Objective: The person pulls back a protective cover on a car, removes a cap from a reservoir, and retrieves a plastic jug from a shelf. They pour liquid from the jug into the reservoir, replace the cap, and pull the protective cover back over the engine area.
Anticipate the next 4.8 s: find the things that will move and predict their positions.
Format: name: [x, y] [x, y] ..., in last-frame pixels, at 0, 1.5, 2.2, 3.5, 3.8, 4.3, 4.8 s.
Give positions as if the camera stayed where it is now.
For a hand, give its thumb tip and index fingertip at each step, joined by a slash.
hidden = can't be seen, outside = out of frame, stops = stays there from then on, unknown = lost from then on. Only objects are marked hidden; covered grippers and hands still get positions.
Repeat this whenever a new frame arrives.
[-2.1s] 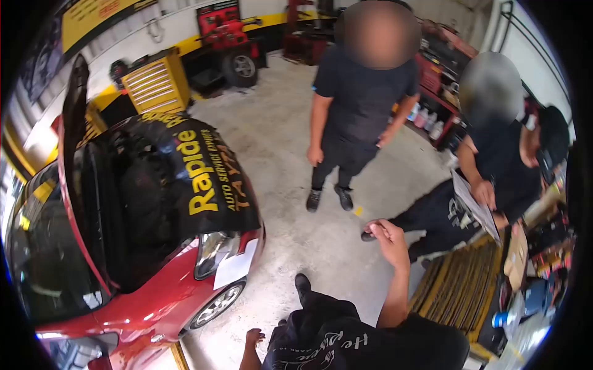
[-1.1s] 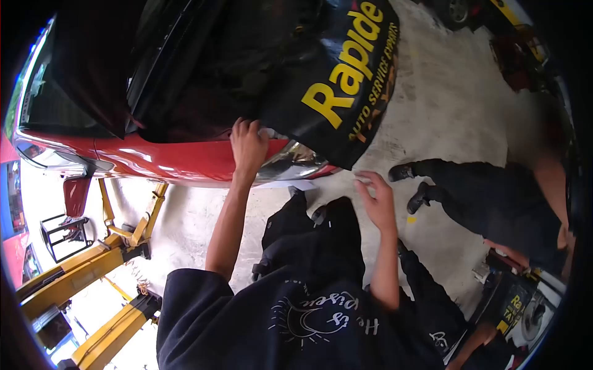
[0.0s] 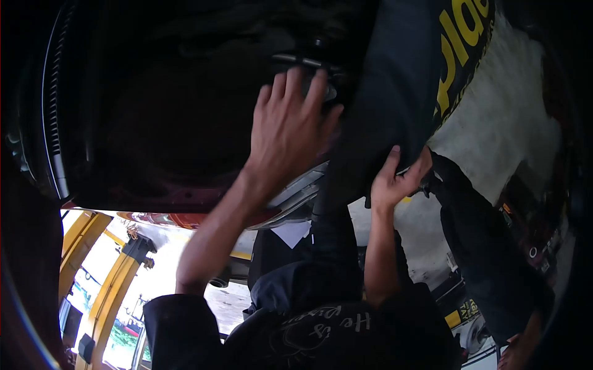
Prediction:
black Rapide protective cover: [417, 60] [440, 66] [435, 86] [403, 29] [419, 16] stops
black reservoir cap: [322, 91] [265, 82] [275, 77] hidden hidden hidden hidden
left hand: [336, 107]/[319, 75] [265, 99]/[258, 81] [263, 91]/[261, 74] [303, 92]/[318, 44] [356, 72]/[352, 45] [508, 106]/[504, 87] [480, 225]/[480, 220]
right hand: [398, 146]/[413, 135] [407, 152]/[419, 142] [405, 151]/[424, 140] [444, 173]/[441, 151] [394, 209]/[389, 202] [415, 235]/[410, 229] [438, 255]/[436, 249]

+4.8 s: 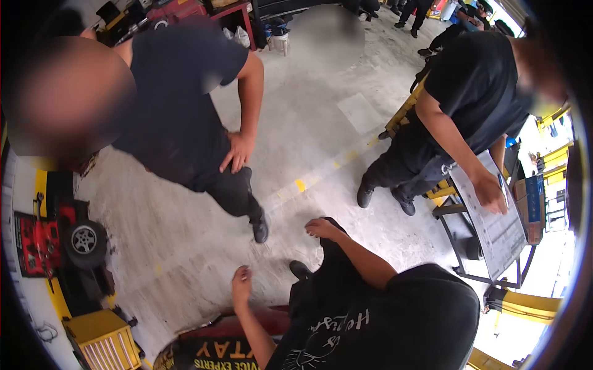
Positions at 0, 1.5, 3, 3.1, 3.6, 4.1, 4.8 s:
translucent white plastic jug: hidden [224, 35] [226, 36] [228, 39] [226, 41] [217, 26] [245, 111]
left hand: [247, 271]/[244, 267] [225, 66]/[226, 67] [251, 49]/[250, 51] [241, 43]/[239, 46] [230, 35]/[218, 38] [223, 12]/[210, 13] [225, 73]/[235, 83]
right hand: [306, 228]/[304, 228] [238, 38]/[239, 40] [227, 33]/[233, 33] [229, 35]/[234, 35] [232, 35]/[232, 33] [228, 16]/[222, 15] [235, 78]/[224, 85]

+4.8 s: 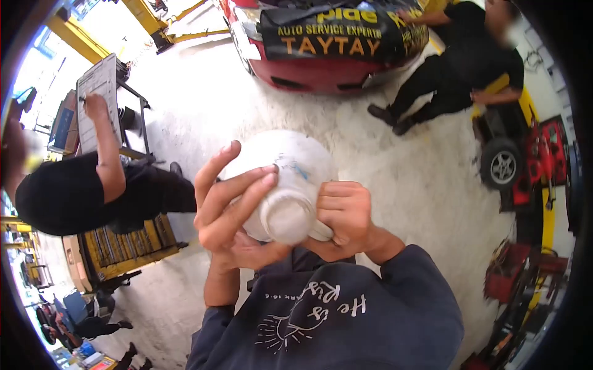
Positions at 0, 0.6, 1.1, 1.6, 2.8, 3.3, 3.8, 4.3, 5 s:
translucent white plastic jug: [283, 183] [288, 20] outside outside outside outside outside outside [309, 2]
left hand: [300, 224]/[273, 173] [278, 2]/outside [296, 7]/[293, 4] [295, 11]/[294, 9] [290, 7]/[290, 6] outside/[288, 2] stops
right hand: [293, 237]/[309, 224] [285, 7]/[293, 13] outside outside outside outside outside outside outside

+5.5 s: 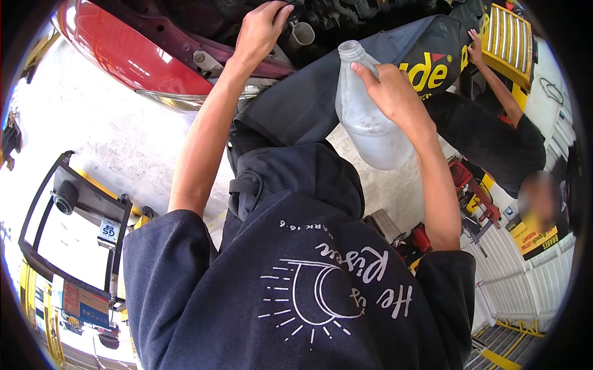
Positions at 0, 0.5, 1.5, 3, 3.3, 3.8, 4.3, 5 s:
right hand: [354, 64]/[379, 84] [352, 63]/[375, 82] [345, 60]/[370, 76] [343, 64]/[366, 84] [343, 65]/[367, 83] [344, 62]/[366, 78] stops

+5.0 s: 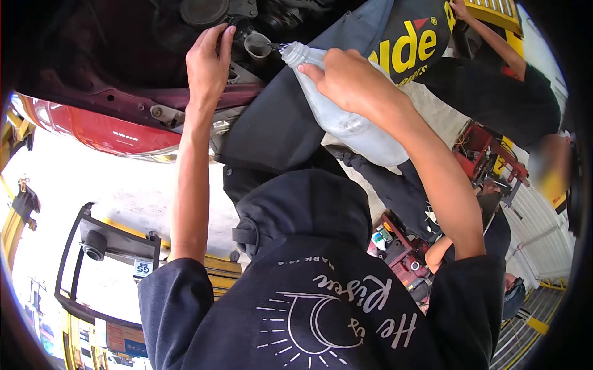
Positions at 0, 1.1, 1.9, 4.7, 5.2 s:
translucent white plastic jug: [350, 109] [351, 102] [355, 99] stops

